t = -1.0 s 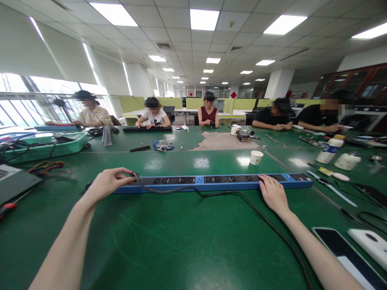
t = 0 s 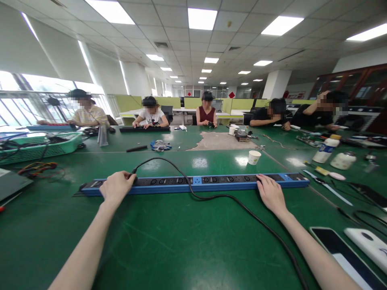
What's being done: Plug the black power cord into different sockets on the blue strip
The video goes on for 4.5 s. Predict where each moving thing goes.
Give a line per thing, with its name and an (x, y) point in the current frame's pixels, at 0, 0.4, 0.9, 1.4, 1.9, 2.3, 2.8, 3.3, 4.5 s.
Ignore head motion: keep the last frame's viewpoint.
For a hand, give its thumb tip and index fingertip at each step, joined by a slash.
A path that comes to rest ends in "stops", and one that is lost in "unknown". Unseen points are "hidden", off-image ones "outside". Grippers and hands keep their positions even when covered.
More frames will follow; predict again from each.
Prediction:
left hand: (137, 174)/(130, 177) (140, 174)/(134, 178) (138, 175)/(133, 177) (145, 172)/(138, 175) (148, 175)/(142, 178) (148, 175)/(142, 178) (148, 173)/(142, 176) (159, 173)/(159, 168) (168, 176)/(168, 173)

